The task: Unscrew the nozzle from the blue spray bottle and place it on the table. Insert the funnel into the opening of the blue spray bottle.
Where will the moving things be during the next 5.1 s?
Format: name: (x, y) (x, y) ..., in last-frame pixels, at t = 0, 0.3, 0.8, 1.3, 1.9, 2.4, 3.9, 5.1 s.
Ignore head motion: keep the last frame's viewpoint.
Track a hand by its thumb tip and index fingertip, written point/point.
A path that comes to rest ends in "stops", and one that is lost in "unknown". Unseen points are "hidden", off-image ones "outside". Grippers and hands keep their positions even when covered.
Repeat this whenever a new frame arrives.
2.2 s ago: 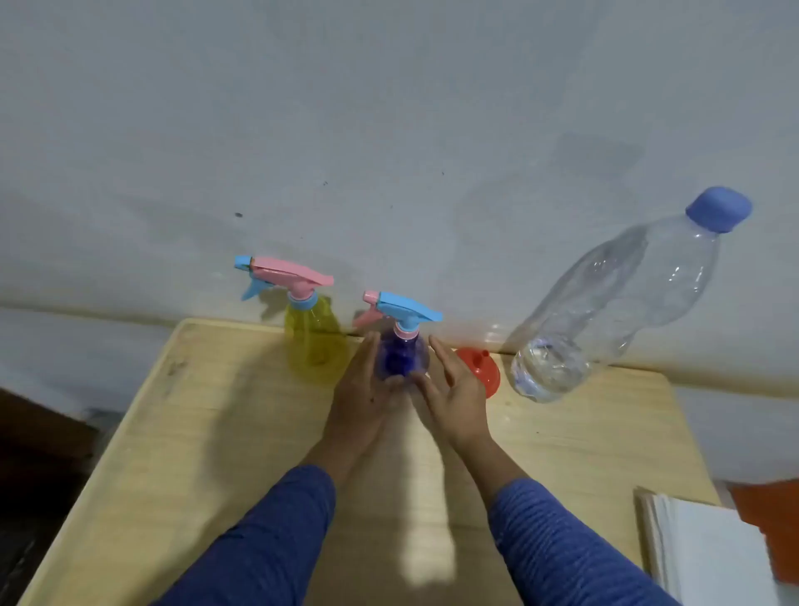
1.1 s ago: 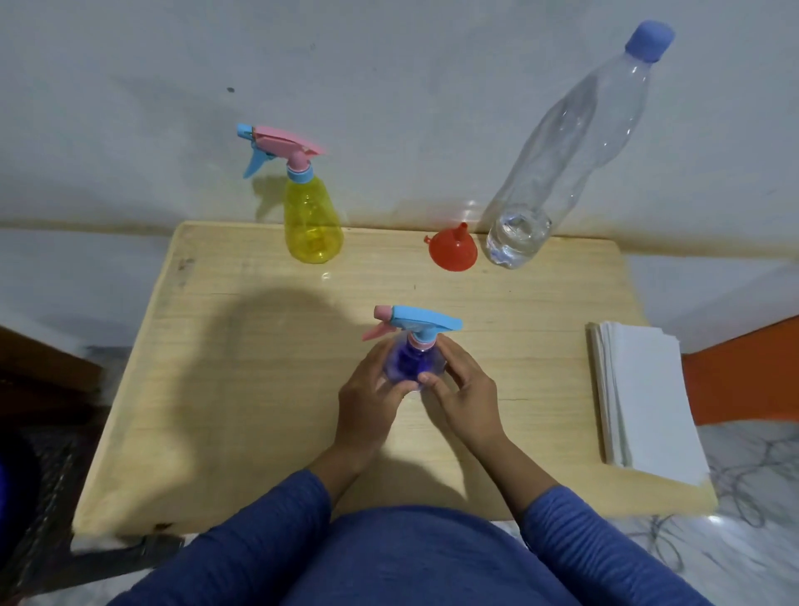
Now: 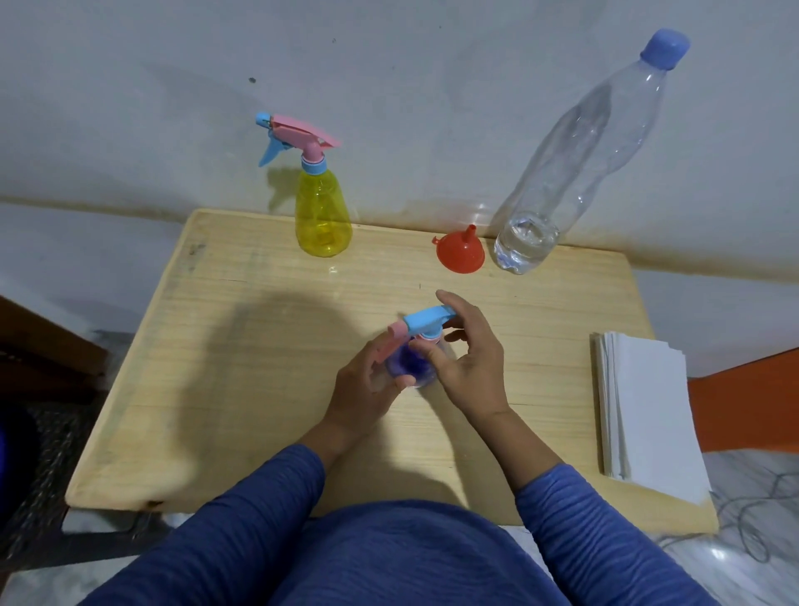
blue spray bottle body: (411, 362) (409, 357) (412, 356) (418, 357) (420, 354) (425, 353) (427, 351) (425, 359)
blue spray nozzle with pink trigger: (424, 322) (435, 328) (436, 321) (431, 287) (465, 275) (471, 314) (479, 335) (479, 335)
red funnel: (461, 250) (461, 250) (461, 250) (461, 250) (461, 250) (461, 250) (470, 265) (444, 298)
left hand: (409, 377)/(396, 340) (411, 379)/(396, 335) (410, 375)/(397, 332) (415, 374)/(404, 330) (411, 376)/(404, 329) (423, 371)/(410, 327) (424, 370)/(414, 323) (417, 373)/(412, 329)
right hand: (418, 338)/(435, 290) (423, 339)/(438, 283) (430, 339)/(427, 281) (423, 314)/(435, 258) (464, 291)/(472, 259) (464, 313)/(487, 276) (458, 265)/(474, 238) (444, 310)/(438, 255)

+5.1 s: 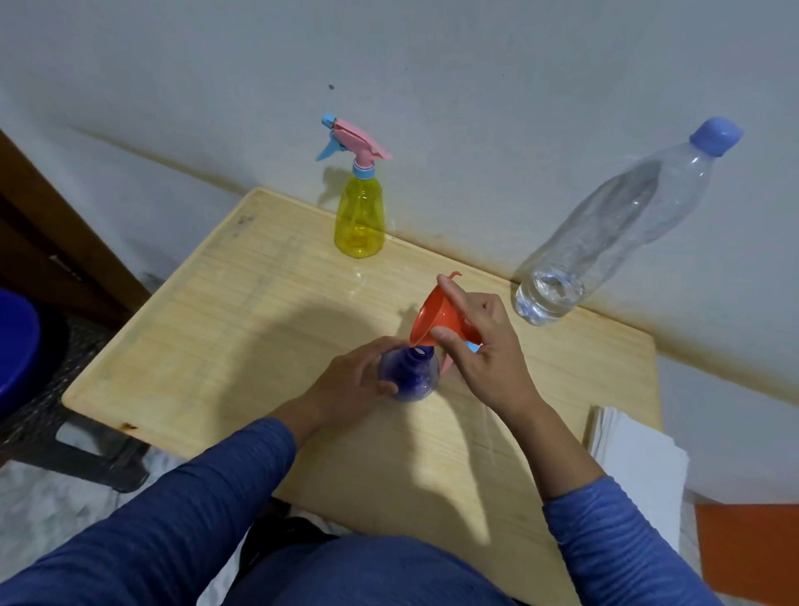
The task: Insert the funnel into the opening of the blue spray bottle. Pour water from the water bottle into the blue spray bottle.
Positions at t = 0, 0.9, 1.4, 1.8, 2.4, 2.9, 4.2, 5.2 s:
red funnel: (441, 317) (440, 307) (437, 322) (434, 331) (433, 338) stops
clear plastic water bottle: (615, 229) (615, 229) (615, 229) (615, 229) (615, 229) (615, 229) (649, 344) (646, 350)
blue bottle cap: (715, 135) (715, 135) (715, 135) (715, 135) (715, 135) (715, 135) (769, 251) outside
left hand: (399, 385)/(406, 342) (404, 386)/(405, 342) (396, 383)/(403, 338) (398, 384)/(402, 340) (380, 333)/(384, 306) (570, 195)/(567, 156) (697, 338)/(715, 259) (694, 355)/(721, 273)
right hand: (433, 325)/(443, 274) (458, 323)/(467, 298) (445, 357)/(456, 322) (461, 363)/(489, 301) (490, 361)/(503, 370) (697, 247)/(723, 247) (731, 245)/(764, 254) (796, 270)/outside

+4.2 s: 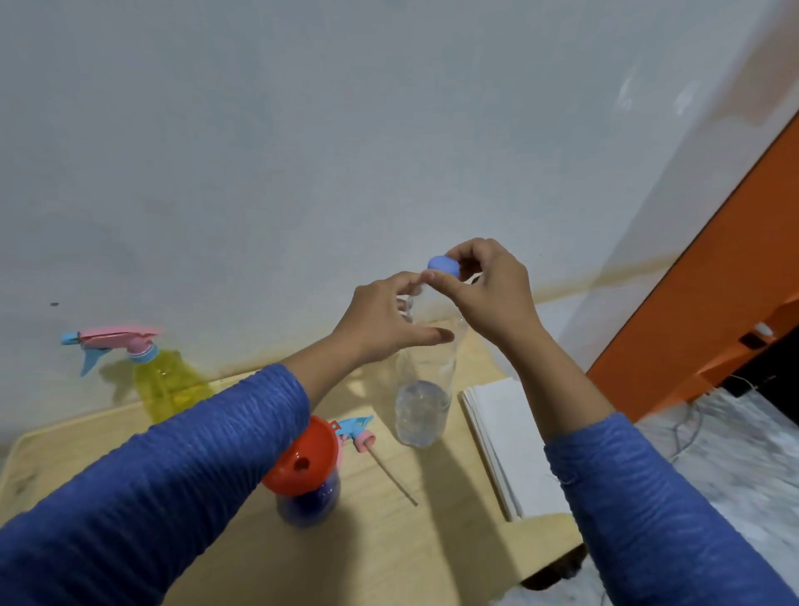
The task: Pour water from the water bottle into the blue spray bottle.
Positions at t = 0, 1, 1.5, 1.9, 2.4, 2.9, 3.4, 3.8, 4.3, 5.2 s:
clear plastic water bottle: (431, 356) (434, 357) (437, 358) (443, 357) (444, 360) (400, 364) (394, 386) (397, 390) (397, 377) (400, 355)
blue bottle cap: (443, 266) (463, 258) (468, 439) (443, 478) stops
left hand: (451, 333)/(430, 276) (457, 343)/(440, 281) (452, 347)/(438, 282) (454, 348)/(437, 287) (449, 350)/(435, 283) (247, 348)/(238, 320) (331, 502)/(273, 466) (322, 502)/(281, 476) stops
right hand: (425, 272)/(445, 265) (459, 272)/(439, 233) (455, 449)/(466, 429) (430, 490)/(443, 461) (423, 371)/(488, 301) (375, 370)/(388, 279) (387, 404)/(324, 357) (403, 403)/(328, 396) (402, 387)/(326, 392) (400, 379)/(326, 393)

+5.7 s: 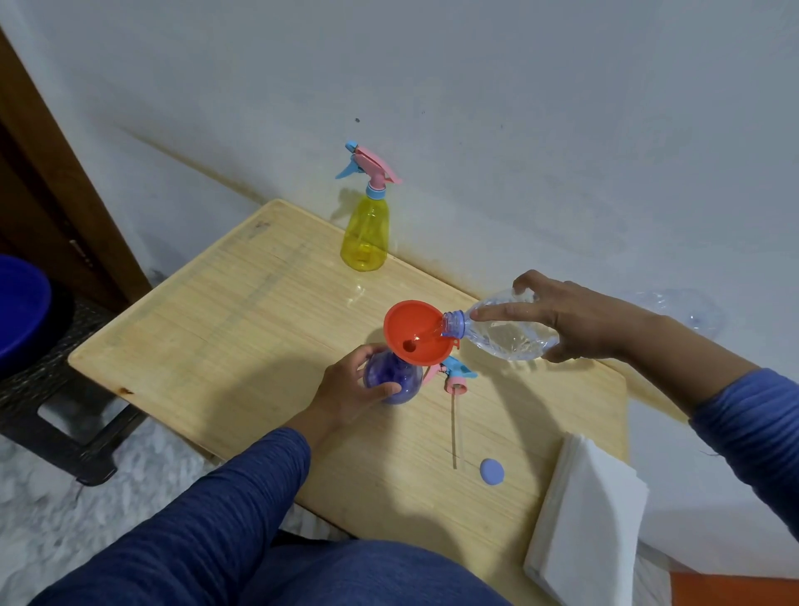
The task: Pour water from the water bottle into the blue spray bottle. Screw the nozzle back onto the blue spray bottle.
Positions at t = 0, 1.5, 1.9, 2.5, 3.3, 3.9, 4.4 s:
red funnel: (417, 332) (417, 332) (417, 332) (417, 332) (420, 318) (439, 288) (423, 324)
clear plastic water bottle: (572, 324) (607, 364) (607, 377) (614, 378) stops
left hand: (406, 386)/(386, 345) (407, 386)/(388, 354) (399, 390)/(388, 356) (394, 390)/(390, 352) stops
right hand: (537, 352)/(481, 303) (578, 354)/(700, 291) (572, 364)/(730, 344) (593, 414)/(667, 409) (432, 352)/(437, 339) (463, 305)/(461, 300) (446, 335)/(450, 322)

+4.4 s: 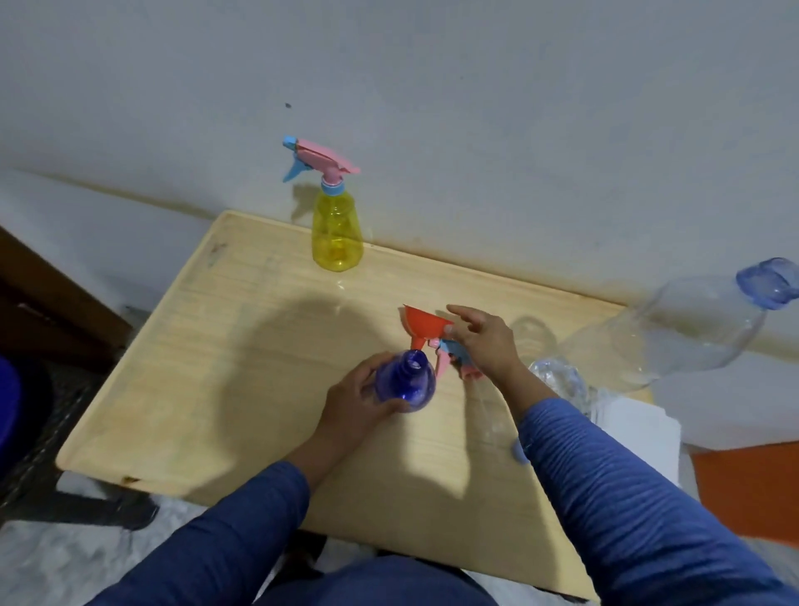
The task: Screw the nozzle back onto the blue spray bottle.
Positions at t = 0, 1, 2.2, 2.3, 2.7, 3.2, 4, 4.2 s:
blue spray nozzle with pink trigger: (454, 352) (497, 280) (411, 347) (410, 345) (412, 352) (409, 350) (413, 330) (412, 328)
red funnel: (423, 326) (388, 334) stops
right hand: (449, 326)/(450, 310) (497, 310)/(539, 251) (409, 363)/(420, 327) (411, 363)/(418, 325) (417, 367)/(408, 318) (407, 363)/(413, 319) (415, 361)/(407, 325) (413, 363)/(402, 327)

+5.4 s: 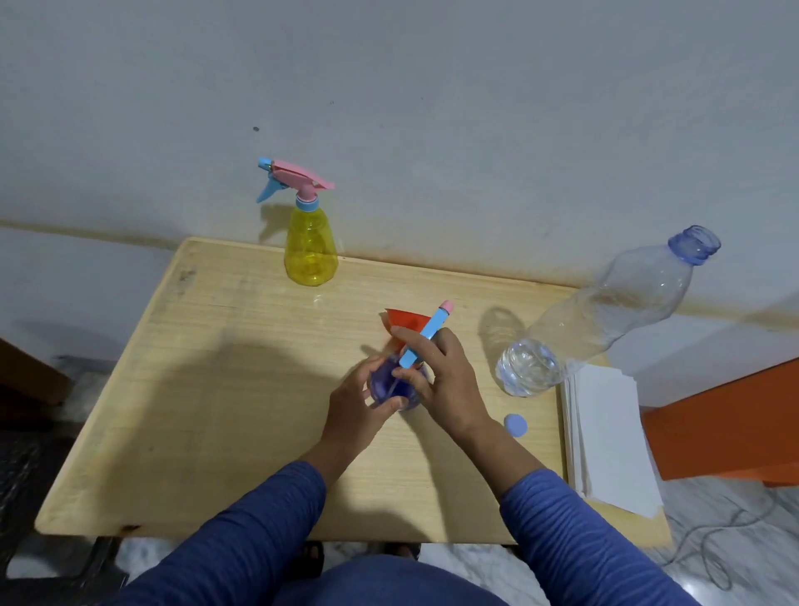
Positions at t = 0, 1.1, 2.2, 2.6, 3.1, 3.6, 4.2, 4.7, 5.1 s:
blue spray bottle body: (395, 382) (393, 383) (396, 376) (411, 394) (407, 423) stops
blue spray nozzle with pink trigger: (427, 332) (423, 341) (422, 317) (418, 293) (369, 340) (369, 340) (370, 336) (373, 333) (380, 332)
left hand: (404, 402)/(388, 361) (406, 401)/(390, 357) (398, 395)/(385, 357) (306, 393)/(280, 376) (292, 405)/(265, 389) (292, 404)/(245, 390) stops
right hand: (403, 361)/(396, 326) (408, 363)/(407, 309) (405, 338)/(431, 280) (412, 286)/(401, 267) (362, 325)/(341, 338) (362, 330)/(341, 337) (364, 327)/(344, 333) (368, 327)/(349, 329) (375, 323)/(358, 315)

